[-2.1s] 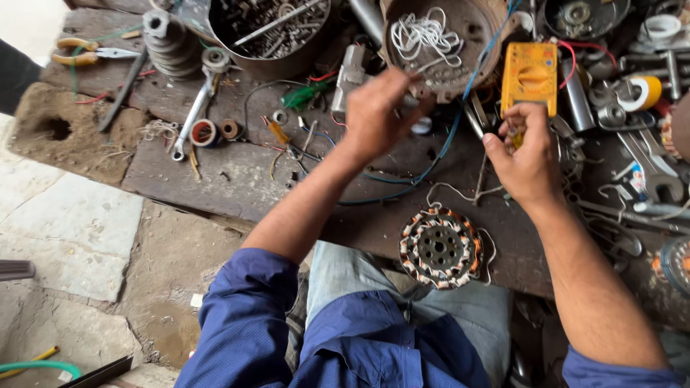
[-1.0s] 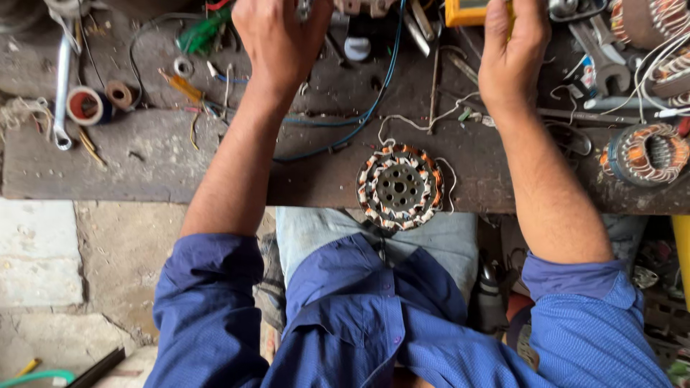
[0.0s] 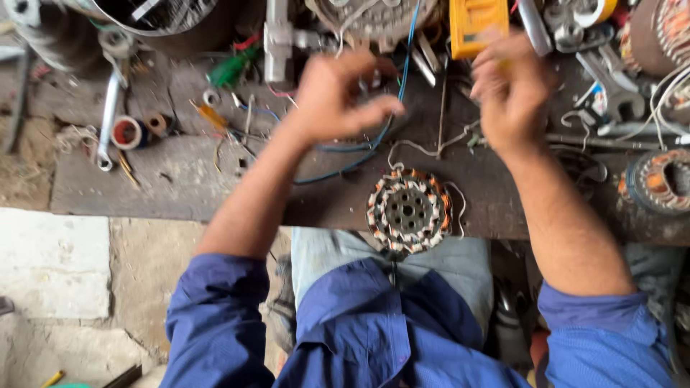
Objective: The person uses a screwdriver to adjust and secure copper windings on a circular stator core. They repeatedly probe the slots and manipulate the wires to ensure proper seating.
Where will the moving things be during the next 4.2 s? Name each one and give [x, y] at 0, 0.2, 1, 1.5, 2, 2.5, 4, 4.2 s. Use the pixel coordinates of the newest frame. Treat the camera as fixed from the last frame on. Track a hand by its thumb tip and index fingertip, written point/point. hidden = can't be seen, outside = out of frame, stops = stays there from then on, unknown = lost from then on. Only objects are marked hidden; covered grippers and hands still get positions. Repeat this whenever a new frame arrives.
yellow-handled screwdriver: [503, 67] [423, 94] [447, 82] [442, 80] [488, 128] [494, 208] [457, 185] [459, 183]
left hand: [388, 102]/[372, 78] [412, 105]/[398, 95] [405, 109]/[394, 109] [405, 127]/[392, 134] [410, 152]/[404, 147] [429, 267]/[404, 179] [428, 272]/[401, 187] [427, 271]/[402, 187]
right hand: [486, 61]/[486, 51] [422, 102]/[427, 78] [451, 87]/[460, 54] [443, 82]/[452, 46] [491, 131]/[527, 119] [486, 213]/[500, 194] [443, 184]/[451, 177] [447, 184]/[455, 174]

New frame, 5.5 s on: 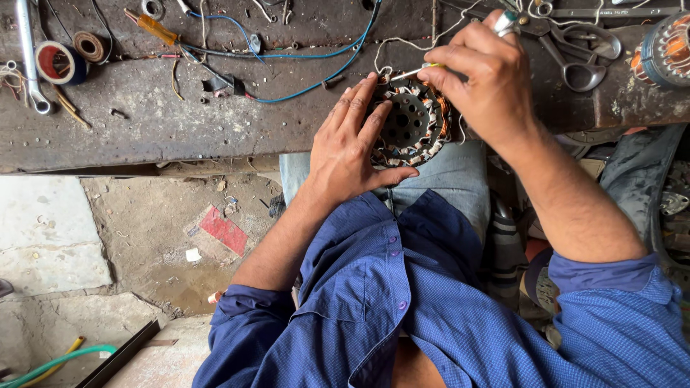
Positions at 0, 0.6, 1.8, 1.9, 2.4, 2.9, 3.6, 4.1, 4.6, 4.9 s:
yellow-handled screwdriver: [431, 67] [430, 79] [513, 15] [521, 8] [440, 148] [522, 113] [473, 132] [461, 120] stops
circular stator with copper windings and white string: [403, 122] [403, 119] [400, 121] [399, 123] [404, 107] [423, 83] stops
left hand: [415, 173]/[387, 99] [415, 174]/[387, 100] [381, 83]/[389, 76] [383, 88]/[390, 74] [367, 112]/[360, 107] [378, 120]/[378, 112] [388, 118]/[387, 101] [379, 117]/[377, 108] stops

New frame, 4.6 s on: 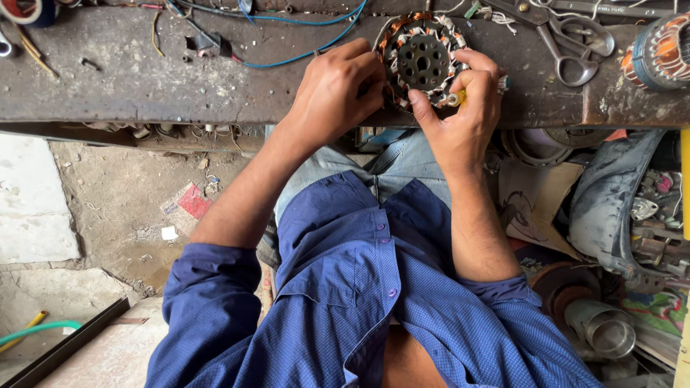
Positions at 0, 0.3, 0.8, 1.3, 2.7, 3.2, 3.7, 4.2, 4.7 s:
yellow-handled screwdriver: [457, 98] [455, 98] [454, 99] [453, 100] [455, 98] [452, 89] [444, 95] [439, 106] [443, 109]
circular stator with copper windings and white string: [423, 63] [422, 61] [422, 62] [424, 62] [425, 61] [416, 69] [399, 71] [394, 82] [398, 79]
left hand: [378, 91]/[374, 79] [379, 91]/[374, 81] [388, 88]/[390, 74] [391, 94]/[393, 82] [387, 94]/[388, 78] [380, 112]/[379, 100] [357, 113]/[359, 98] [360, 125]/[366, 102] [357, 121]/[355, 111]
right hand: [408, 91]/[455, 89] [409, 90]/[455, 88] [408, 88]/[454, 90] [409, 87]/[455, 90] [411, 91]/[455, 88] [402, 104]/[450, 77] [393, 115]/[446, 91] [388, 121]/[438, 100] [390, 126]/[442, 99]

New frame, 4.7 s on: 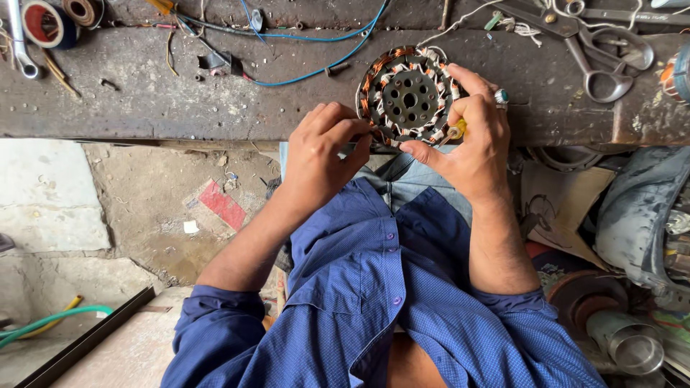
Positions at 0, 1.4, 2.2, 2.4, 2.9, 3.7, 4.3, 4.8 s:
yellow-handled screwdriver: [456, 130] [454, 129] [457, 129] [457, 130] [456, 126] hidden outside outside

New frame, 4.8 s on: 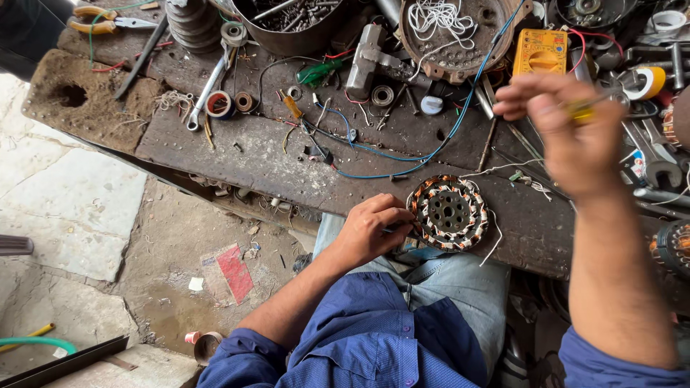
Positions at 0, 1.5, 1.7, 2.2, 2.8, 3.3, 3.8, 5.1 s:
yellow-handled screwdriver: [582, 110] [600, 111] [594, 115] [589, 116] [532, 118] [526, 122] [575, 118] [520, 132]
left hand: [407, 229]/[410, 219] [235, 155]/[251, 124] [384, 217]/[391, 188] [408, 233]/[414, 224] [415, 236]/[418, 223] [412, 231]/[412, 223] [409, 237]/[408, 227] [443, 252]/[435, 182]
right hand: [541, 102]/[521, 89] [625, 89]/[567, 69] [621, 92]/[565, 73] [585, 99]/[553, 86] [514, 114]/[509, 110] [512, 118]/[508, 111] [576, 103]/[540, 87] [505, 133]/[513, 113]

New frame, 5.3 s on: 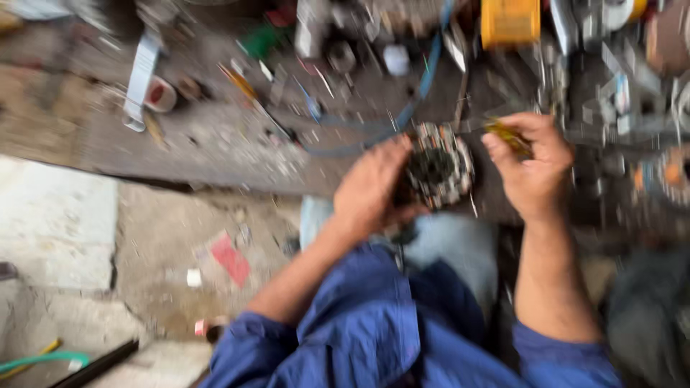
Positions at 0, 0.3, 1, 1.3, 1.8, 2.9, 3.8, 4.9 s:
yellow-handled screwdriver: [502, 134] [485, 218] [493, 199] [485, 198] [489, 201] [516, 180] [520, 173] [486, 200]
circular stator with copper windings and white string: [433, 166] [440, 175] [435, 175] [435, 175] [435, 175] [435, 175] [435, 175] [449, 165]
left hand: [421, 209]/[408, 137] [419, 211]/[412, 148] [336, 166]/[259, 117] [281, 167]/[79, 92] [329, 134]/[293, 59] [355, 22]/[340, 23] [308, 9]/outside [442, 144]/[437, 119]
right hand: [488, 134]/[506, 116] [475, 215]/[484, 202] [486, 198]/[492, 189] [478, 197]/[483, 188] [480, 197]/[486, 189] [515, 189]/[525, 181] [517, 183]/[529, 165] [477, 202]/[487, 184]

